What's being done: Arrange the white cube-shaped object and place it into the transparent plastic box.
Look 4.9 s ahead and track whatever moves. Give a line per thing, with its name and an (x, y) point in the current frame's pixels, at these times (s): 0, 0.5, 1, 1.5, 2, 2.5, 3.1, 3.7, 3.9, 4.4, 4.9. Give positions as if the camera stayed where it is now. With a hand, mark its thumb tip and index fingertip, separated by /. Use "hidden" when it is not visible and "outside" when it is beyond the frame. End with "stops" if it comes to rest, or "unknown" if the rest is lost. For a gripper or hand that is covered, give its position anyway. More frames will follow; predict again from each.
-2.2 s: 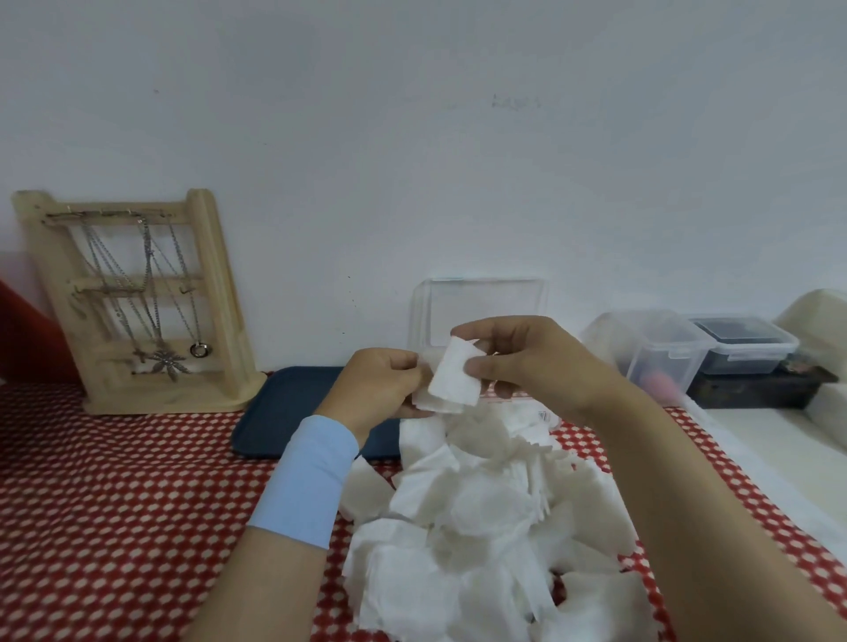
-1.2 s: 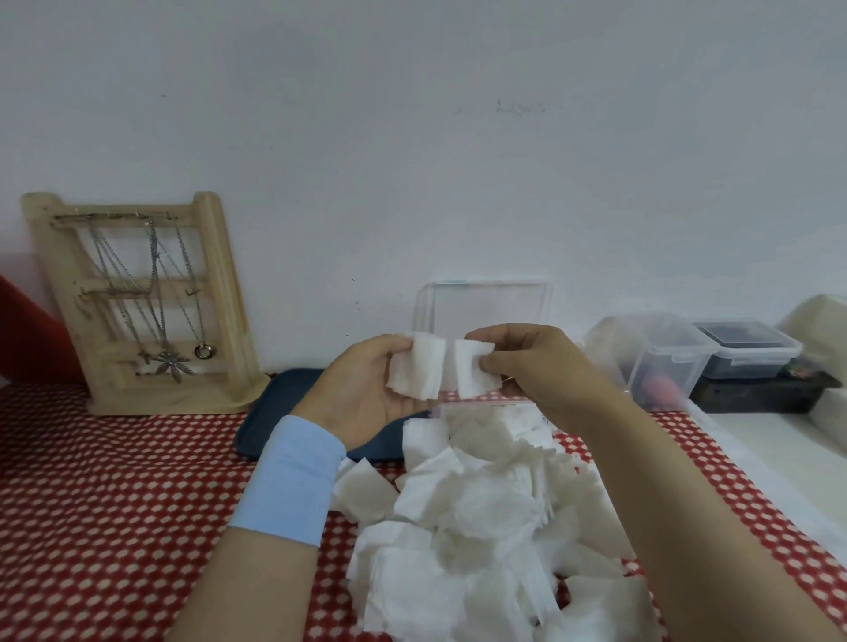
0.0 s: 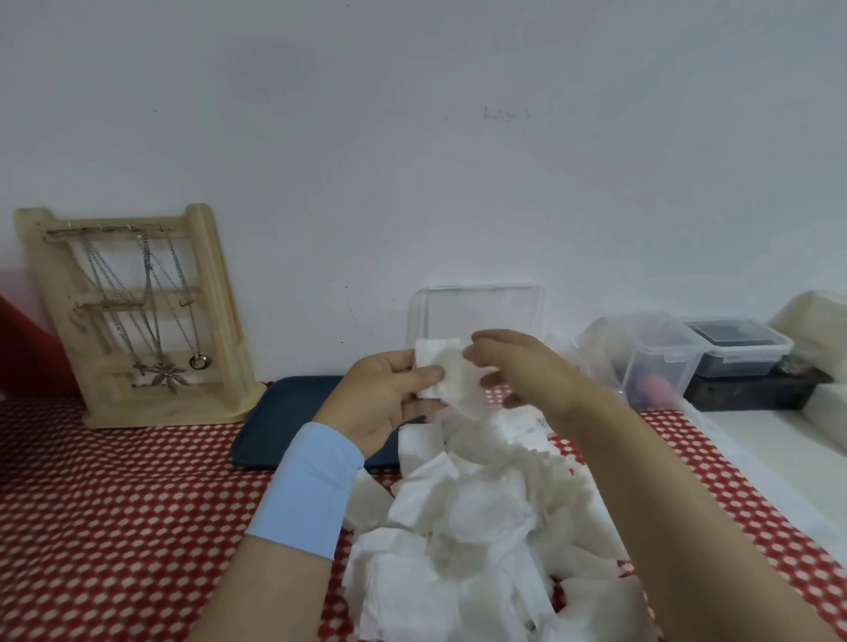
stack of white cotton pads: (445, 372) (426, 373) (451, 385) (453, 387) (434, 364) (436, 365) (430, 380) (352, 375) (356, 378) (409, 367) (412, 368)
left hand: (439, 372)/(450, 363) (422, 365)/(426, 360) (436, 361)/(451, 371) (449, 386)/(458, 380) (426, 349)/(440, 353) (430, 360)/(445, 360) (430, 381)/(435, 371) (349, 374)/(350, 365) (352, 372)/(357, 372) (394, 361)/(408, 363) (411, 384)/(413, 363)
right hand: (462, 352)/(462, 357) (468, 349)/(466, 352) (450, 359)/(460, 325) (452, 363)/(459, 324) (452, 357)/(448, 365) (450, 348)/(449, 362) (438, 366)/(444, 351) (405, 452)/(422, 421) (391, 402)/(395, 393) (403, 358)/(407, 337) (408, 360)/(407, 335)

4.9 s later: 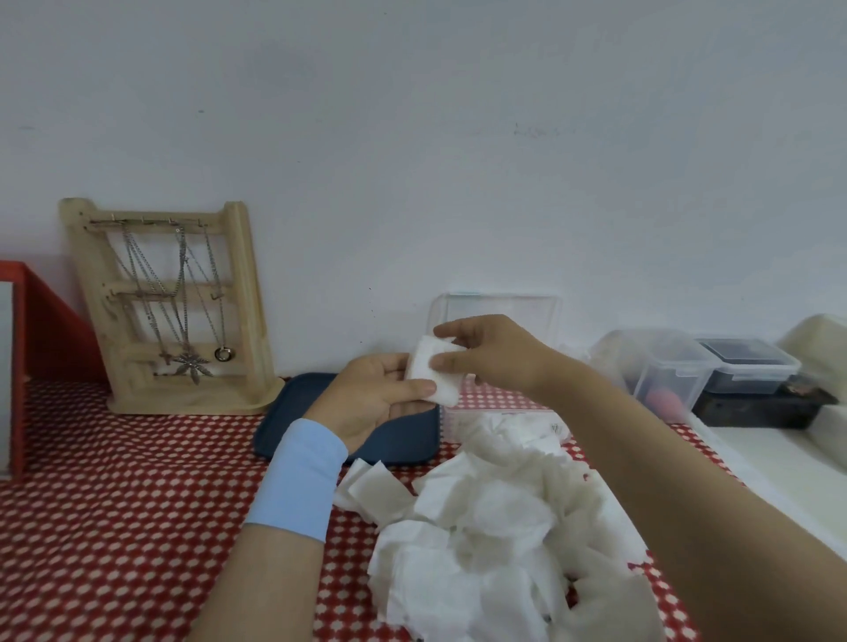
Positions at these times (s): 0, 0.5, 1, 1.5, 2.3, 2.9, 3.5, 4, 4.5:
stack of white cotton pads: (435, 369) (487, 364) (454, 388) (451, 390) hidden hidden hidden hidden hidden
stack of white cotton pads: (375, 492) (375, 492) (375, 492) (375, 492) (376, 490) (387, 411) (458, 382) (452, 392) (453, 370)
left hand: (435, 384)/(436, 365) (426, 365)/(427, 352) (436, 366)/(444, 375) (447, 372)/(444, 365) (351, 460)/(332, 475) (362, 405)/(369, 404) (440, 365)/(447, 369) (436, 371)/(451, 377) (447, 375)/(447, 360)
right hand: (433, 361)/(431, 337) (493, 366)/(498, 355) (449, 374)/(465, 385) (467, 370)/(460, 381) (381, 476)/(403, 473) (385, 421)/(389, 405) (463, 382)/(465, 378) (449, 392)/(463, 390) (458, 367)/(469, 373)

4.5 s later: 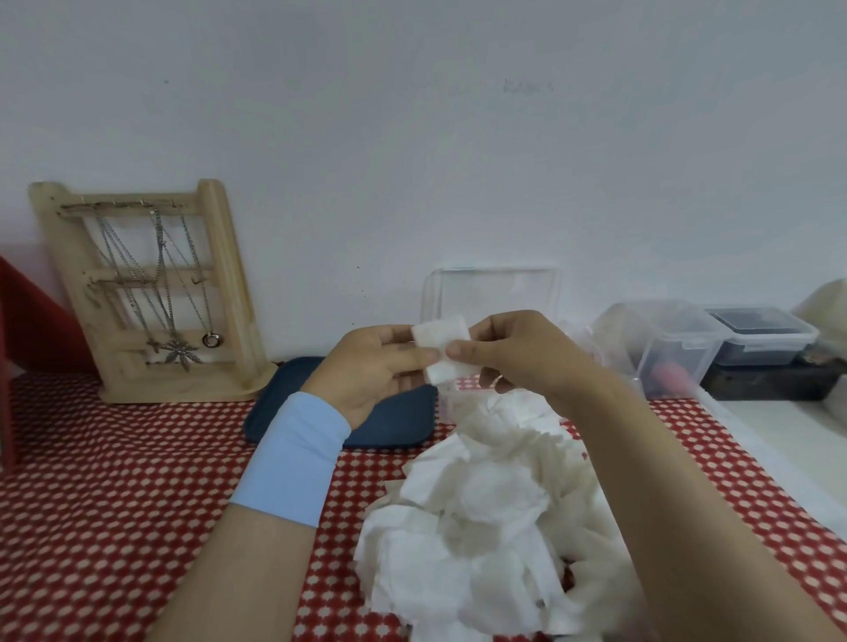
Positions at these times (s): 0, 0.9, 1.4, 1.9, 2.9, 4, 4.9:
stack of white cotton pads: (445, 349) (443, 368) (452, 370) (418, 358) (447, 348) (471, 330) (456, 365)
left hand: (436, 354)/(437, 338) (426, 353)/(436, 355) (437, 342)/(453, 357) (424, 366)/(422, 350) (437, 334)/(453, 335) (443, 351)/(441, 326) (444, 342)/(447, 332)
right hand: (447, 345)/(460, 351) (456, 358)/(442, 336) (444, 358)/(442, 319) (471, 465)/(454, 439) (450, 343)/(459, 341) (473, 326)/(474, 331) (476, 336)/(480, 360)

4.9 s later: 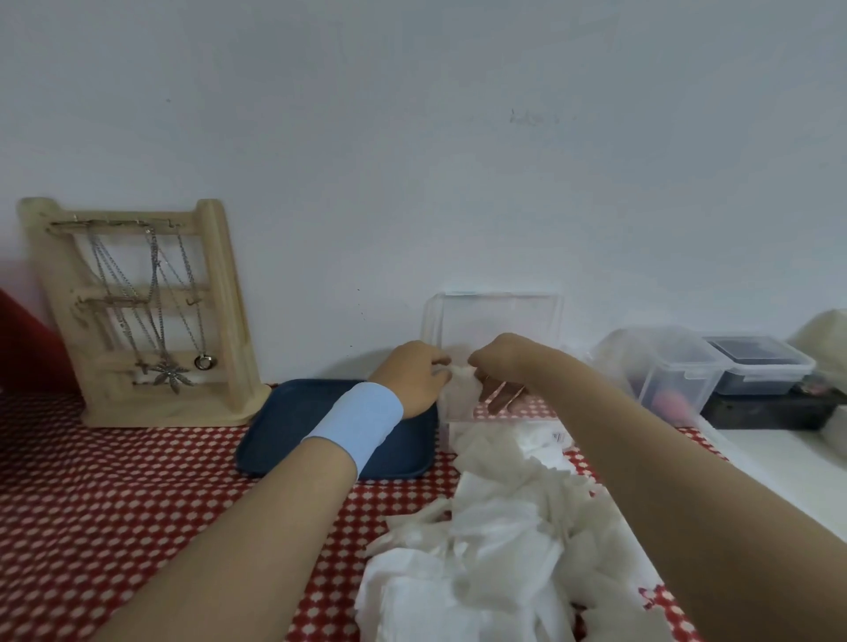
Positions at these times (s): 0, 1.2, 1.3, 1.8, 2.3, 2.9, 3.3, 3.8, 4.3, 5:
stack of white cotton pads: hidden (484, 449) (480, 441) (460, 418) (457, 424) (469, 408) (463, 396) (460, 390) (460, 378) (451, 400)
left hand: (445, 368)/(448, 356) (477, 431)/(478, 437) (472, 418)/(472, 415) (450, 415)/(458, 405) (429, 413)/(434, 410) (450, 390)/(458, 398) (439, 396)/(444, 397) (440, 384)/(453, 387) (427, 378)/(439, 382) (449, 410)/(449, 392)
right hand: (477, 362)/(481, 386) (492, 464)/(521, 445) (492, 440)/(517, 435) (474, 428)/(475, 410) (474, 434)/(472, 429) (470, 394)/(470, 393) (489, 390)/(481, 390) (470, 388)/(475, 387) (481, 377)/(493, 377) (462, 404)/(466, 368)

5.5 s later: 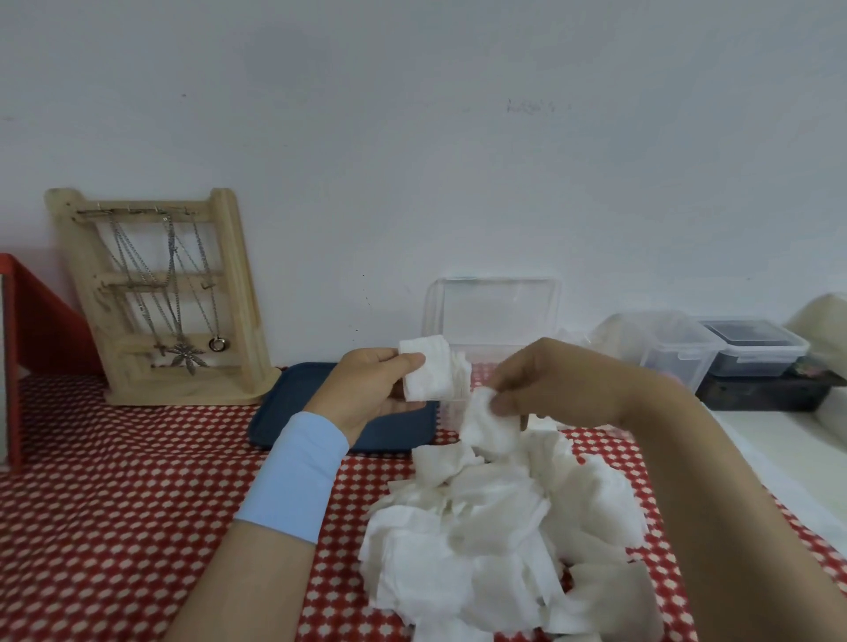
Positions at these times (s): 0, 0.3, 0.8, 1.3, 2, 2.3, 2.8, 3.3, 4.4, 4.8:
stack of white cotton pads: (426, 368) (465, 375) (468, 370) (454, 374) (430, 374) (458, 376) (456, 380) (481, 333) (475, 372) (469, 374)
left hand: (422, 360)/(428, 361) (449, 367)/(459, 377) (444, 356)/(464, 366) (446, 379)/(449, 366) (421, 357)/(425, 360) (444, 352)/(457, 366) (455, 385)/(457, 369) (439, 334)/(443, 324) (472, 367)/(472, 358) (468, 362)/(471, 357)
right hand: (493, 405)/(483, 413) (479, 355)/(461, 352) (466, 353)/(467, 329) (455, 352)/(465, 338) (450, 370)/(446, 387) (457, 359)/(458, 339) (462, 360)/(457, 343) (493, 335)/(502, 335) (487, 367)/(481, 380) (503, 362)/(497, 370)

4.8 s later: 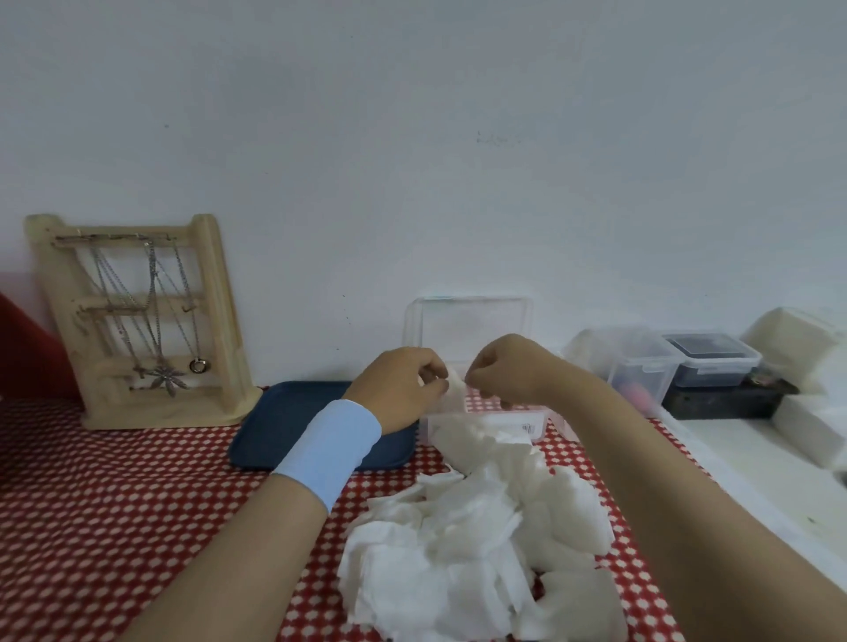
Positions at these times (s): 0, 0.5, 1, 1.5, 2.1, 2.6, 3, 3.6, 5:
stack of white cotton pads: hidden (460, 435) (431, 403) (401, 391) (437, 393) (419, 401) (410, 395) (430, 414) (431, 386)
left hand: (445, 380)/(447, 375) (466, 432)/(460, 411) (421, 394)/(427, 388) (391, 382)/(397, 382) (421, 383)/(437, 388) (417, 413)/(420, 388) (407, 391)/(413, 384) (415, 387)/(421, 391) (408, 371)/(418, 375)
right hand: (478, 379)/(473, 387) (476, 417)/(465, 418) (444, 398)/(442, 395) (444, 409)/(434, 419) (441, 376)/(442, 370) (436, 381)/(440, 365) (453, 489)/(444, 483) (443, 400)/(438, 413) (451, 375)/(468, 383)

